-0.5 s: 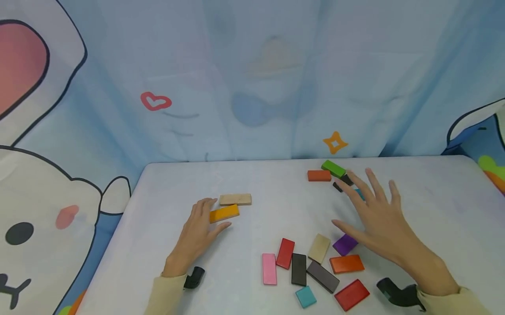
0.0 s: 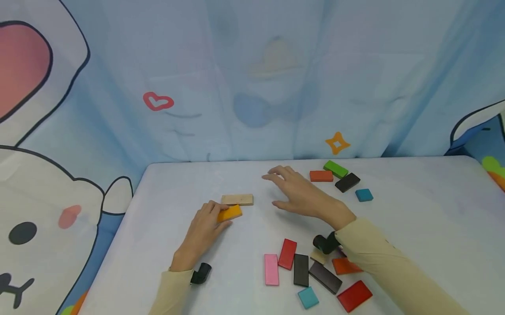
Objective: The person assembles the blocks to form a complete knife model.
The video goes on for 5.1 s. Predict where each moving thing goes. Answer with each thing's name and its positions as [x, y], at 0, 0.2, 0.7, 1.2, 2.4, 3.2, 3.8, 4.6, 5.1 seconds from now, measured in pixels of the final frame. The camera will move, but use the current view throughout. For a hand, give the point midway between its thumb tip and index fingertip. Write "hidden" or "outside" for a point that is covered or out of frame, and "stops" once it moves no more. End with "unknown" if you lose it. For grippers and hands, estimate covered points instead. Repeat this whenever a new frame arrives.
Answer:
yellow block: [227, 214] [228, 214] [229, 215] [231, 214] [243, 202] stops
long natural wood block: [238, 199] [238, 199] [237, 200] [248, 202] [274, 200] stops
left hand: [244, 213] [244, 214] [248, 213] [247, 213] [259, 202] stops
right hand: [283, 189] [270, 195] [255, 201] [265, 201] [290, 199] [284, 200] [283, 199] [308, 224] [326, 251]

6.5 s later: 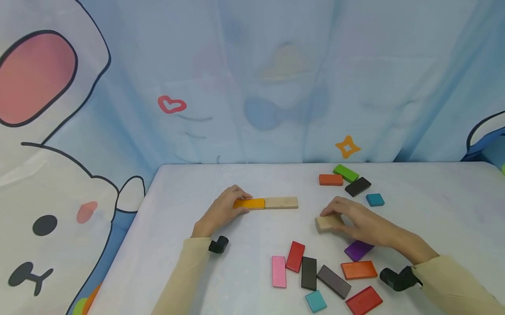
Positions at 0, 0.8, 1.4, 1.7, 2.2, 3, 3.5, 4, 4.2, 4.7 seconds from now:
short natural wood block: [328, 222] [312, 202] stops
small red block: [295, 256] [295, 256] [295, 256] [295, 256] [295, 256] [295, 256] [295, 258] [300, 259] [299, 259] [309, 248]
right hand: [337, 223] [323, 202] [318, 202] [318, 202] [317, 202] [315, 243] [308, 255] [310, 257] [310, 257] [320, 248]

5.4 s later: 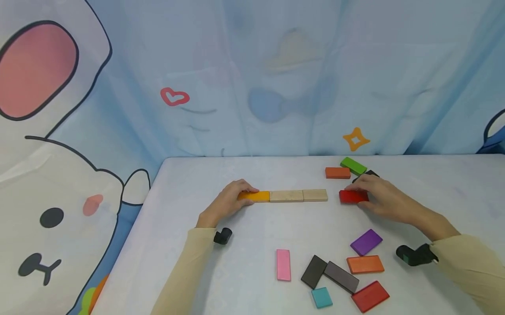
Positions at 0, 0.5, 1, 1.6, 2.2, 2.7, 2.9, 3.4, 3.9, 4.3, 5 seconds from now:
small red block: [353, 197] [342, 195] stops
purple block: [366, 242] [366, 242] [366, 242] [366, 242] [366, 242] [366, 242] [366, 242] [367, 244] [372, 235] [375, 216] [368, 196]
right hand: [363, 197] [352, 194] [350, 195] [350, 196] [353, 195] [378, 204] [368, 227] [372, 247] [374, 238] [379, 217] [373, 197]

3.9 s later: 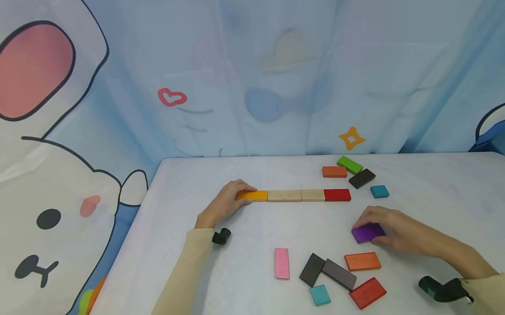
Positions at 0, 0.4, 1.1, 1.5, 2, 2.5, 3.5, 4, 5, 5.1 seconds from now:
purple block: [368, 232] [371, 213] [365, 194] stops
dark gray-brown block: [339, 274] [339, 274] [339, 274] [339, 274] [339, 274] [339, 274] [340, 274] [342, 275] [323, 206] [321, 206]
right hand: [370, 235] [375, 215] [369, 195] [367, 194] [367, 195] [337, 231] [338, 271] [344, 274] [327, 206] [326, 205]

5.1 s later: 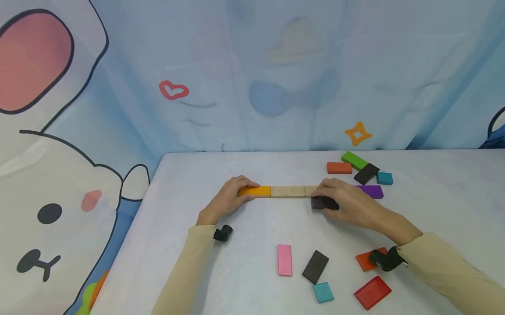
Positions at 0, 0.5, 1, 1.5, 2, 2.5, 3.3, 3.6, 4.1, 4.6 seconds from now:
black block: [316, 267] [316, 267] [316, 267] [316, 267] [316, 267] [316, 267] [314, 270] [313, 271] [314, 265] [305, 210]
right hand: [330, 202] [328, 201] [327, 203] [328, 203] [329, 203] [328, 203] [323, 273] [321, 275] [322, 267] [312, 212]

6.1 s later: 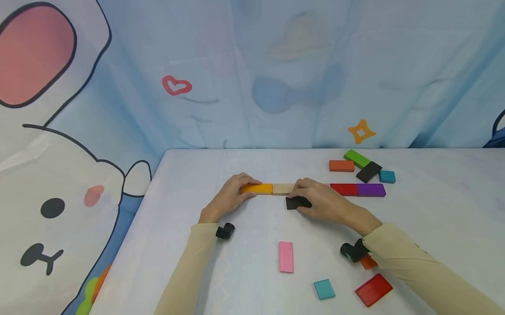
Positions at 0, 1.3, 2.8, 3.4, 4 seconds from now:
orange block: [369, 262] [369, 262] [347, 223] [327, 214] [325, 214]
right hand: [306, 203] [346, 227] [347, 220] [332, 211] [331, 211]

